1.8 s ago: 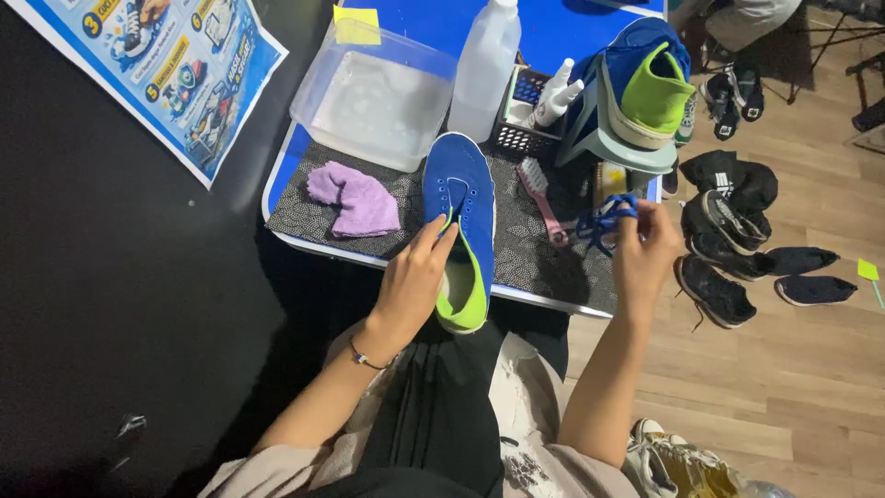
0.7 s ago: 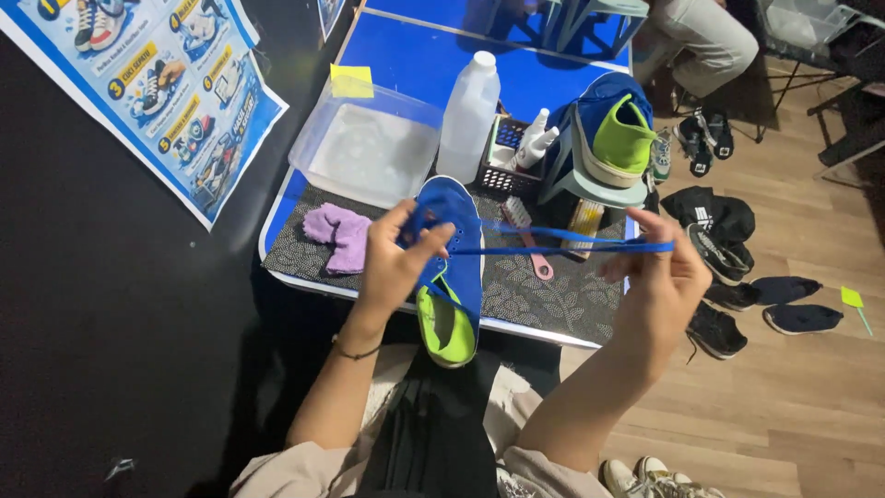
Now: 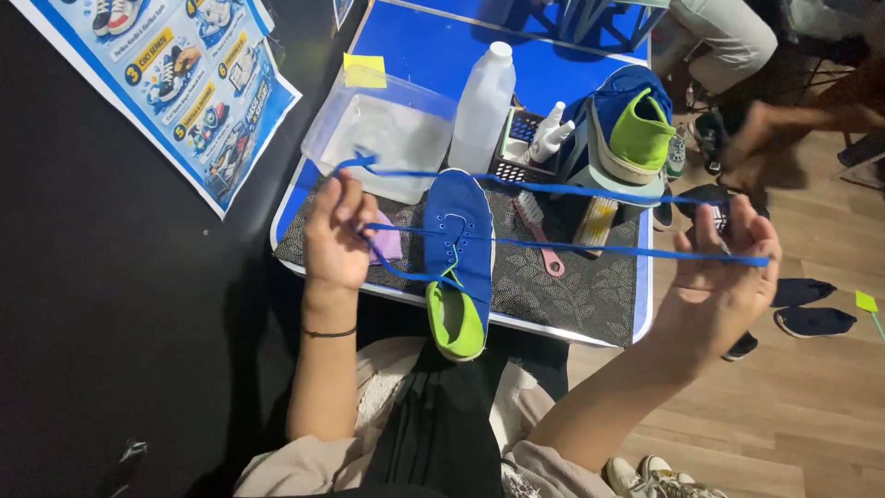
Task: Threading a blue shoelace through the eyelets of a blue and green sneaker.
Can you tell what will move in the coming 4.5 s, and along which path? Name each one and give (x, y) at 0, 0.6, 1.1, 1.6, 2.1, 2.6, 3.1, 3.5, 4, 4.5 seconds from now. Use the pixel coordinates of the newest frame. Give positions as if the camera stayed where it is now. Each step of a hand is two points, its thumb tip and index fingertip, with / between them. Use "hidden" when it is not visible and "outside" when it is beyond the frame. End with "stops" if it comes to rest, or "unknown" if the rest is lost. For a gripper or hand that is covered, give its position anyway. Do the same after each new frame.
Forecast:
blue shoelace: (519, 242) (464, 247) (481, 222) (496, 231) (530, 265) (514, 280) (512, 279) (490, 264) (513, 272) (504, 279)
left hand: (335, 181)/(348, 182) (333, 158)/(359, 151) (448, 176)/(491, 176) (402, 149)/(434, 142) (508, 253)/(500, 279) (501, 269)/(515, 261) (503, 258)/(514, 251) (486, 222)/(477, 221) (528, 241)/(529, 214) (534, 255)/(536, 221)
right hand: (760, 236)/(759, 220) (682, 254)/(679, 210) (468, 255)/(462, 256) (567, 262)/(547, 283) (594, 260)/(568, 259) (513, 264)/(509, 227) (516, 252)/(503, 233) (519, 254)/(506, 242) (576, 255)/(580, 232) (543, 266)/(539, 253)

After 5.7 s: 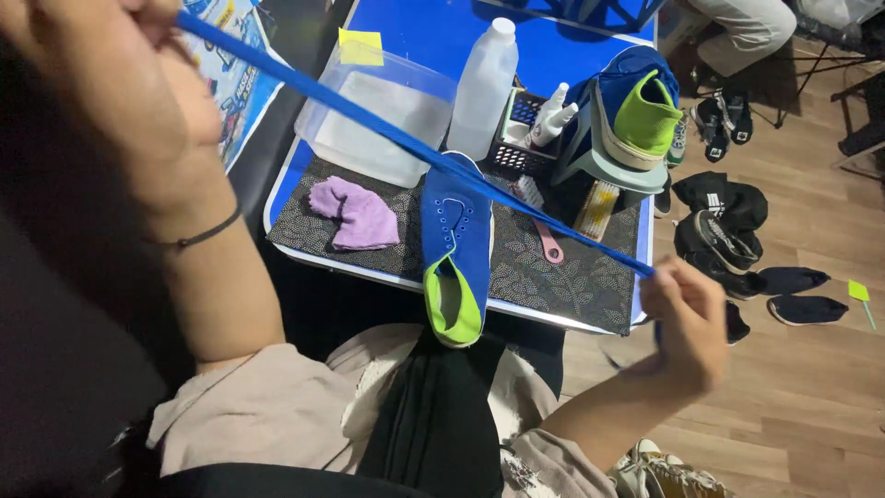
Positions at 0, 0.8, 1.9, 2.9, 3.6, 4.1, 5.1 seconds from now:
blue shoelace: (436, 158) (415, 148) (506, 113) (481, 169) stops
right hand: (654, 269)/(651, 301) (597, 37)/(591, 80) (520, 161)/(516, 153) (482, 213)/(481, 211) (489, 217)/(479, 216) (481, 215)/(479, 216) (443, 219)/(453, 219)

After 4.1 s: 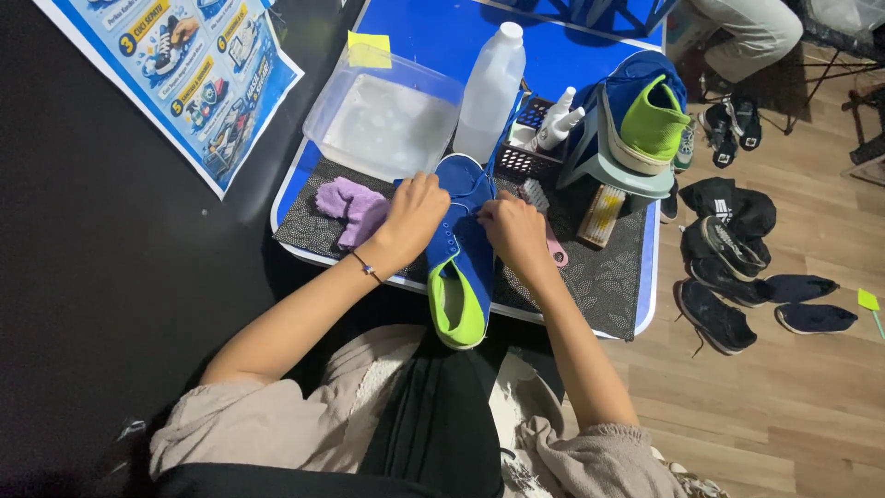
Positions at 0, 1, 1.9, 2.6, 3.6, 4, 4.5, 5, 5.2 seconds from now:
left hand: (430, 198)/(431, 205) (445, 196)/(448, 195) (463, 216)/(454, 202) (444, 211)/(446, 210) (453, 199)/(456, 208) (458, 214)/(465, 198) (461, 212)/(457, 212) (453, 213)/(456, 215) (452, 213)/(451, 214)
right hand: (485, 218)/(483, 219) (446, 221)/(457, 222) (472, 218)/(469, 211) (482, 226)/(470, 209) (484, 219)/(491, 214) (488, 212)/(490, 215) (491, 215)/(491, 220) (493, 215)/(484, 215) (492, 219)/(482, 215)

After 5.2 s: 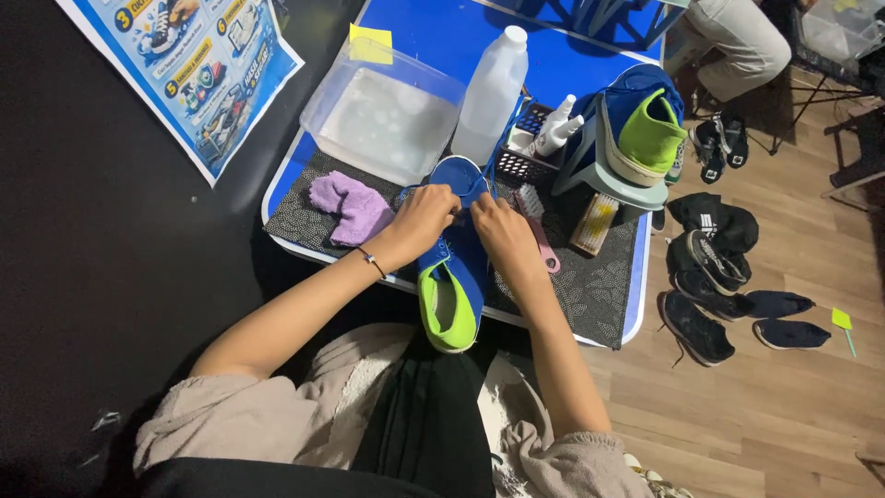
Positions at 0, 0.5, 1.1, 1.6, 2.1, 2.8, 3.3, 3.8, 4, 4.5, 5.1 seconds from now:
blue shoelace: (483, 177) (485, 177) (487, 173) (491, 173) (501, 174) hidden hidden (408, 354) (470, 320) (517, 349) (468, 348)
left hand: (452, 215)/(451, 216) (455, 217)/(454, 214) (463, 224)/(467, 221) (463, 216)/(455, 217) (493, 195)/(479, 204) unknown
right hand: (491, 223)/(482, 219) (491, 217)/(479, 215) (486, 215)/(484, 214) (478, 213)/(478, 209) (484, 206)/(486, 207) (493, 205)/(492, 196) (494, 209)/(486, 199) (418, 321)/(405, 308) (480, 311)/(450, 309) (545, 359)/(516, 384) (476, 404)/(436, 392)

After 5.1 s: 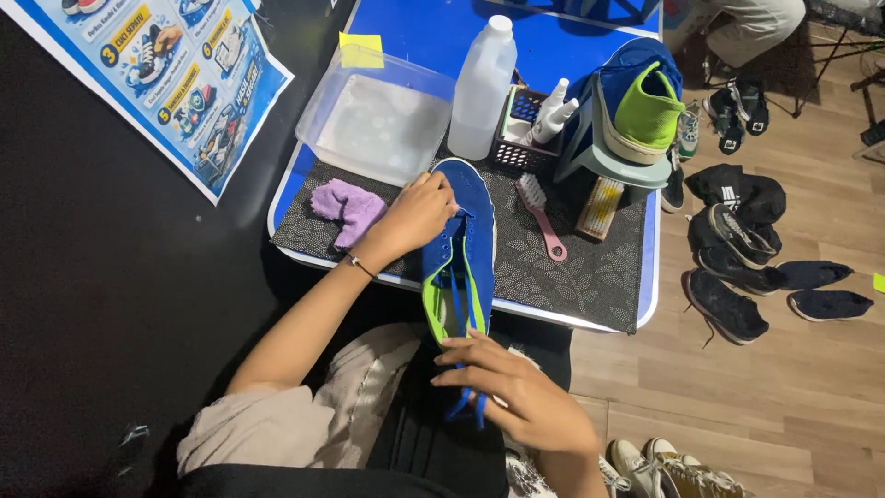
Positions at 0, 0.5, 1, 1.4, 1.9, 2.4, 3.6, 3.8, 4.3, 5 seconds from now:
blue shoelace: (462, 339) (456, 377) (455, 376) (454, 375) (455, 373) (453, 375) (452, 365) stops
left hand: (456, 208)/(451, 210) (452, 213)/(458, 199) (458, 205)/(452, 209) (449, 211)/(449, 212) (450, 220)/(446, 212) (439, 290)/(449, 220) (421, 265)/(439, 211) (420, 262)/(438, 212) (419, 258)/(439, 215) (443, 216)/(444, 215)
right hand: (472, 394)/(434, 385) (489, 238)/(478, 232) (468, 223)/(473, 216) (473, 214)/(475, 210) (473, 213)/(475, 209) (474, 213)/(475, 209) (440, 226)/(454, 221) (439, 226)/(453, 220) (452, 227)/(455, 233) (469, 224)/(469, 215)

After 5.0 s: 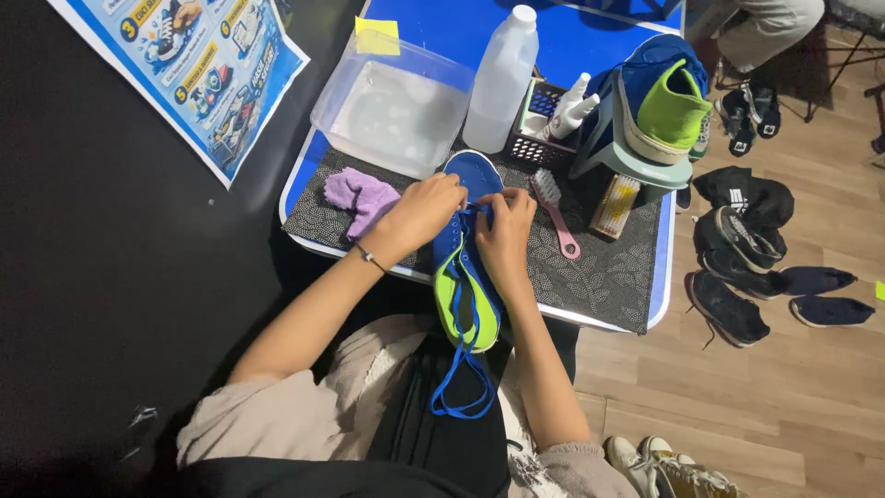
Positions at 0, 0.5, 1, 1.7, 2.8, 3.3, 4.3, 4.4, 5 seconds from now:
left hand: (455, 207)/(456, 207) (458, 202)/(450, 201) (471, 205)/(476, 196) (469, 222)/(469, 217) (481, 223)/(477, 215) (481, 226)/(479, 219) (467, 300)/(467, 252) (465, 305)/(465, 263) (469, 305)/(460, 295)
right hand: (482, 216)/(482, 207) (483, 209)/(487, 209) (484, 214)/(491, 206) (489, 206)/(491, 206) (495, 202)/(495, 205) (492, 204)/(493, 205) stops

